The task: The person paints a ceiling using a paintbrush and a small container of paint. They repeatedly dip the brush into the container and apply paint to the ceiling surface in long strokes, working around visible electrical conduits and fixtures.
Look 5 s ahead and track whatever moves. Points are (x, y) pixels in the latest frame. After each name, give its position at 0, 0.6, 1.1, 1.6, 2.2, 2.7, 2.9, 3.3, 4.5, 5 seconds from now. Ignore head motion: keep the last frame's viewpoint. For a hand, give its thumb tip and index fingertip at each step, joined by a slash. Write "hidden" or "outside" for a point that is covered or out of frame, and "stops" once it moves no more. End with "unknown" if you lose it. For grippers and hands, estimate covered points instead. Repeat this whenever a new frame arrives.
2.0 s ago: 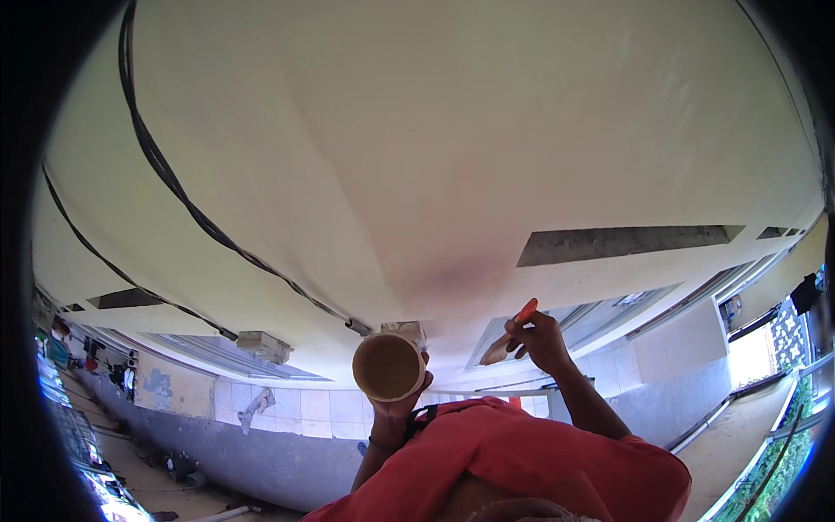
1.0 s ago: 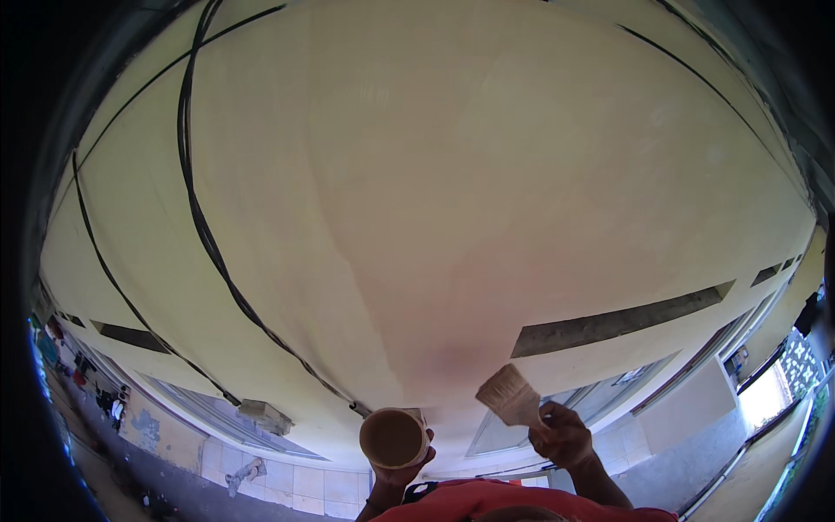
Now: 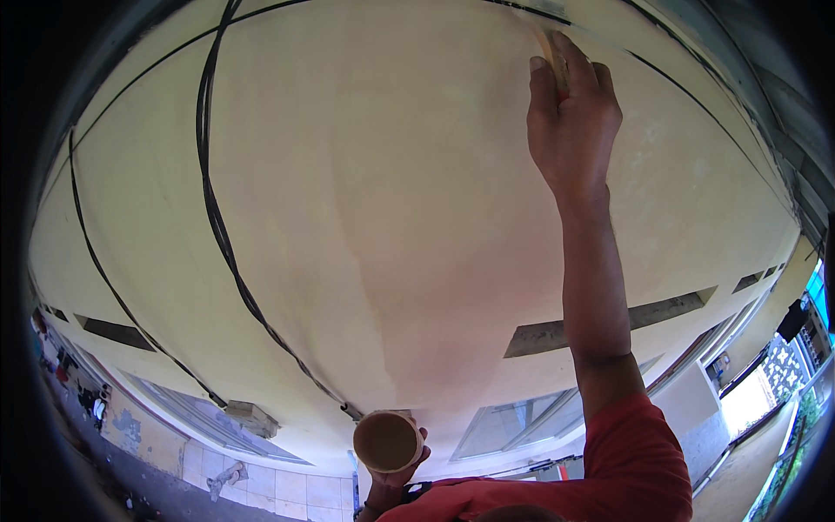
paintbrush with orange-tipped wooden handle: (545, 39) (518, 93) (467, 155) outside (592, 8) (631, 30) (691, 78) (754, 124) (708, 147) (643, 219)
small round paint container: (388, 442) (390, 440) (391, 439) (389, 438) (392, 437) (398, 437) (405, 437) (407, 438) (407, 440) (401, 448)
left hand: (360, 429)/(389, 415) (364, 426)/(396, 413) (364, 426)/(393, 415) (361, 429)/(392, 415) (364, 427)/(393, 413) (371, 427)/(404, 413) (379, 423)/(412, 412) (381, 426)/(414, 414) (388, 423)/(420, 412) (378, 433)/(413, 418)
right hand: (536, 63)/(549, 38) (519, 155)/(525, 120) (537, 193)/(516, 164) outside outside (671, 64)/(661, 44) (717, 109)/(710, 95) (766, 156)/(766, 137) (729, 173)/(725, 152) (634, 258)/(650, 242)

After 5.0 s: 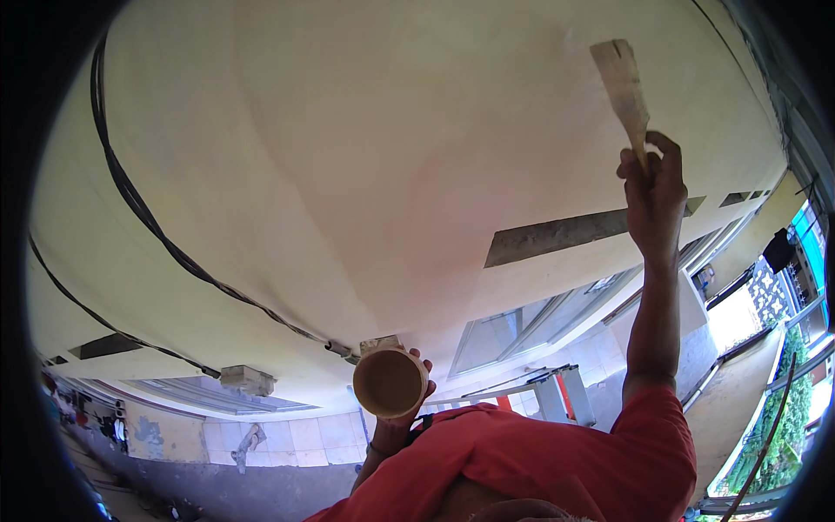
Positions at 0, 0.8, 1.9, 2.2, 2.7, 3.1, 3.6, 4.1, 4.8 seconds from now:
paintbrush with orange-tipped wooden handle: (631, 111) (538, 192) (508, 139) (415, 330) (483, 123) (407, 322) (453, 106) (398, 323) (385, 290)
small round paint container: (390, 382) (367, 390) (362, 395) (354, 406) (357, 406) (348, 411) (355, 403) (341, 410) (342, 420)
left hand: (364, 371)/(398, 347) (348, 376)/(378, 354) (341, 377)/(371, 351) (335, 390)/(358, 364) (336, 392)/(359, 365) (326, 400)/(348, 372) (333, 392)/(353, 363) (315, 403)/(337, 371) (316, 415)/(337, 380)
right hand: (624, 153)/(641, 136) (542, 243)/(540, 230) (497, 163)/(488, 182) (420, 346)/(424, 352) (489, 131)/(466, 160) (413, 334)/(414, 355) (464, 121)/(437, 159) (412, 328)/(408, 354) (384, 304)/(390, 325)

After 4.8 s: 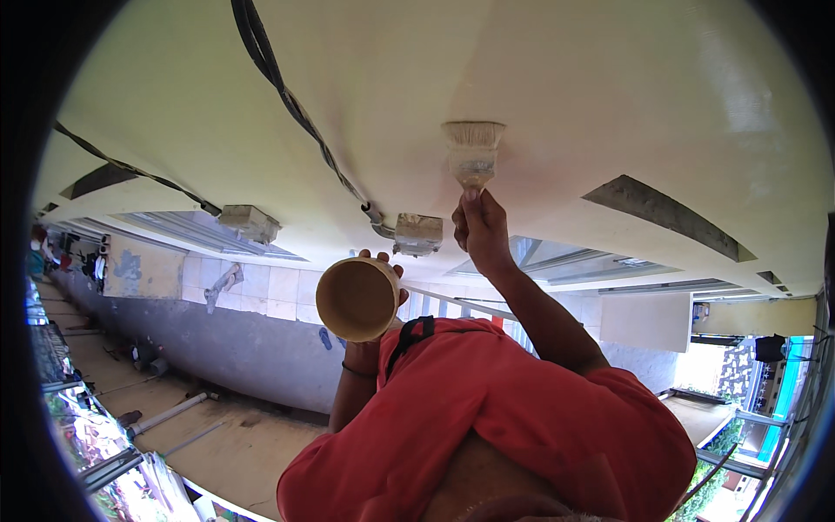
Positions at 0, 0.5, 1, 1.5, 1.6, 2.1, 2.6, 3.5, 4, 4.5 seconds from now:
paintbrush with orange-tipped wooden handle: (474, 170) (509, 206) (578, 173) (684, 201) (718, 199) (507, 290) (524, 295) (504, 276) (469, 269) (499, 273)
small round paint container: (357, 299) (355, 299) (377, 292) (384, 284) (391, 284) (395, 296) (435, 299) (392, 317) (358, 344) (381, 307)
left hand: (328, 286)/(366, 250) (336, 284)/(370, 255) (357, 272)/(395, 245) (376, 262)/(413, 239) (382, 262)/(420, 239) (391, 271)/(427, 247) (421, 265)/(467, 252) (358, 297)/(398, 264) (330, 330)/(356, 286) (350, 288)/(389, 253)
right hand: (467, 186)/(461, 210) (518, 202)/(504, 217) (569, 194)/(550, 214) (684, 228)/(654, 241) (716, 222)/(688, 232) (510, 310)/(513, 308) (515, 320)/(513, 295) (506, 263)/(505, 265) (466, 258)/(467, 260) (532, 241)/(511, 258)

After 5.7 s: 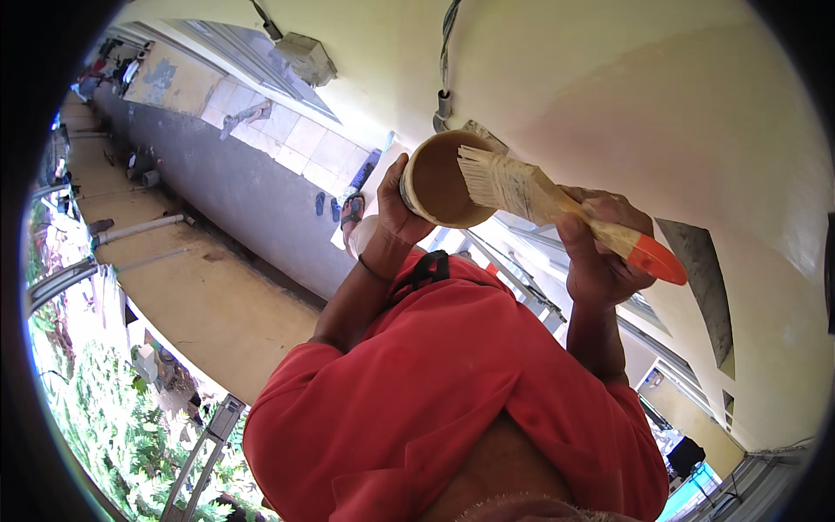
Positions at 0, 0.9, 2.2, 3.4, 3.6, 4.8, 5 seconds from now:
paintbrush with orange-tipped wooden handle: (548, 202) (490, 191) (548, 178) hidden hidden hidden hidden
small round paint container: (450, 179) (458, 188) (465, 166) (471, 162) (464, 159) (469, 152) (470, 153)
left hand: (396, 156)/(439, 146) (396, 157)/(441, 146) (410, 142)/(456, 132) (426, 137)/(469, 128) (418, 135)/(460, 124) (425, 134)/(471, 120) (427, 133)/(471, 119)
right hand: (560, 221)/(592, 203) (471, 193)/(480, 181) (599, 178)/(583, 176) unknown

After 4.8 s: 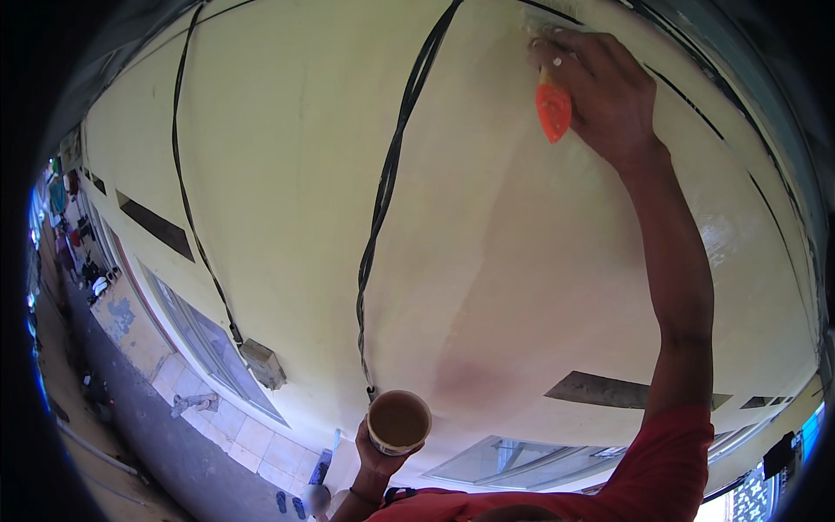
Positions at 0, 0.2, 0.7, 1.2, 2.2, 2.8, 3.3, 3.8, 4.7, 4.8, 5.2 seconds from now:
paintbrush with orange-tipped wooden handle: (549, 59) (513, 140) (573, 62) (466, 307) (500, 260) (453, 330) (485, 279) (534, 247) (499, 287) (540, 227) (436, 323)
small round paint container: (398, 422) (399, 422) (397, 427) (390, 427) (384, 430) (384, 436) (369, 440) (365, 444) (352, 446) (360, 443) (367, 443)
left hand: (365, 416)/(392, 400) (366, 416)/(392, 399) (362, 418)/(390, 404) (355, 421)/(383, 405) (353, 424)/(377, 409) (349, 427)/(375, 415) (337, 432)/(365, 420) (334, 434)/(361, 422) (324, 439)/(349, 426) (330, 436)/(355, 424) (335, 436)/(360, 421)
right hand: (551, 68)/(536, 51) (520, 152)/(511, 149) (576, 79)/(561, 62) (463, 315)/(461, 306) (496, 279)/(491, 267) (454, 355)/(453, 350) (474, 287)/(475, 274) (527, 244)/(527, 230) (485, 287)/(487, 282) (518, 240)/(520, 234) (437, 341)/(438, 334)

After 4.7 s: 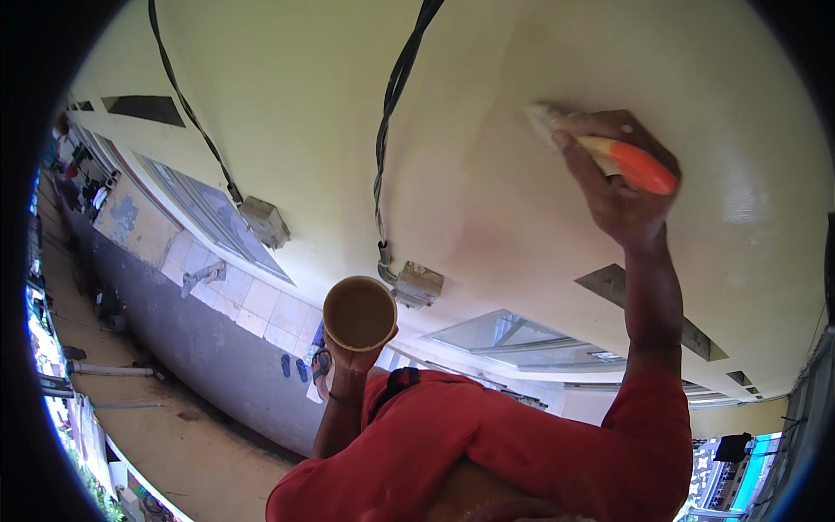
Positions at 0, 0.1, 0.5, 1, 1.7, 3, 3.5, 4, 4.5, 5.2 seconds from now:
paintbrush with orange-tipped wooden handle: (584, 141) (667, 84) (488, 170) (554, 38) hidden (491, 261) (518, 289) (508, 303) (458, 302) (482, 312)
small round paint container: (359, 313) (367, 310) (375, 309) (374, 300) (375, 299) (369, 313) (392, 312) (428, 310) stops
left hand: (328, 306)/(356, 289) (334, 302)/(363, 287) (340, 301)/(370, 282) (341, 295)/(368, 276) (342, 293)/(372, 273) (338, 306)/(368, 290) (360, 300)/(392, 287) (382, 287)/(423, 277) (386, 291)/(420, 281) (385, 295)/(416, 287)
right hand: (563, 137)/(571, 130) (630, 89)/(645, 80) (485, 194)/(490, 184) (548, 80)/(559, 73) unknown

